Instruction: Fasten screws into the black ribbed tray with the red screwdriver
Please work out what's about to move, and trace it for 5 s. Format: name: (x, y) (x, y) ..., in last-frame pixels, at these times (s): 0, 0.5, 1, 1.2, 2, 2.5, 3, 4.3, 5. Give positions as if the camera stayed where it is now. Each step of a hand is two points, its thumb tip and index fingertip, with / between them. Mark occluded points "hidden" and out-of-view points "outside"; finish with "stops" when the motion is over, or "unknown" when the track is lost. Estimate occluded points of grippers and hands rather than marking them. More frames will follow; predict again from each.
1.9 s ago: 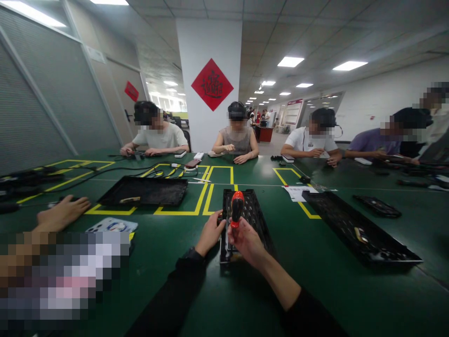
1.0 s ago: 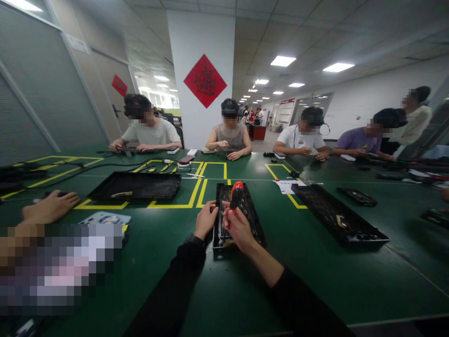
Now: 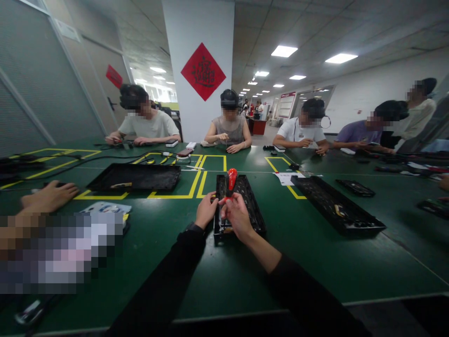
left hand: (217, 199)/(217, 193) (217, 199)/(217, 194) (218, 199)/(217, 194) (218, 199)/(217, 194) (212, 201)/(210, 207) (219, 199)/(210, 205) (220, 198)/(213, 205) unknown

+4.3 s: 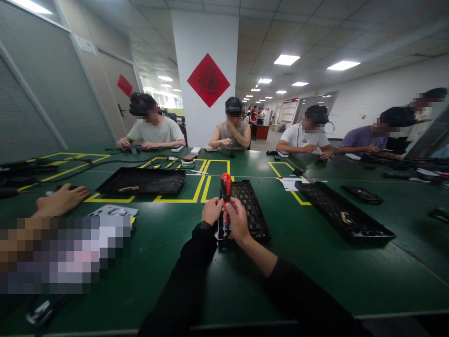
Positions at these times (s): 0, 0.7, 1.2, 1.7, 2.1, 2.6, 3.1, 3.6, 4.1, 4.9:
red and black screwdriver: (226, 191) (233, 190) (235, 189) (235, 188) (235, 188) (234, 189) (236, 188) (237, 191) (234, 190) (238, 189)
right hand: (227, 204)/(225, 201) (236, 202)/(230, 199) stops

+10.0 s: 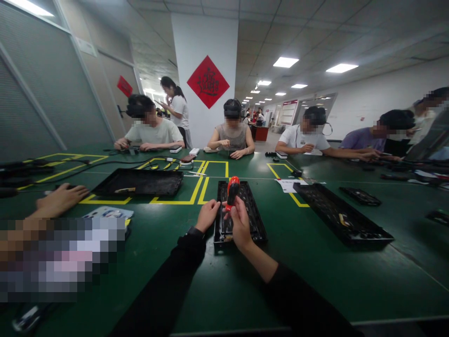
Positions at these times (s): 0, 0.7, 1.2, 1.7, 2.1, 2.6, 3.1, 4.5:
red and black screwdriver: (232, 193) (232, 193) (230, 194) (233, 193) (236, 193) (239, 192) (244, 196) (234, 194)

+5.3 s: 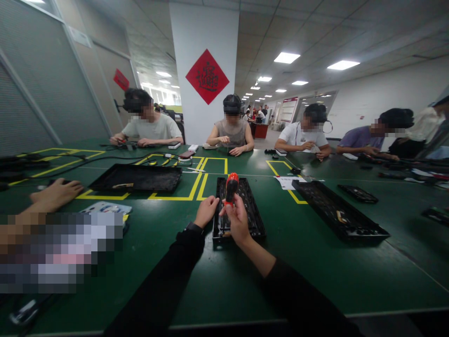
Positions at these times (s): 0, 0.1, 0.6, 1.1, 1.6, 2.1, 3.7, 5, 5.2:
red and black screwdriver: (231, 190) (233, 188) (236, 190) (233, 190) (235, 189) (236, 189) hidden (240, 188) (238, 188)

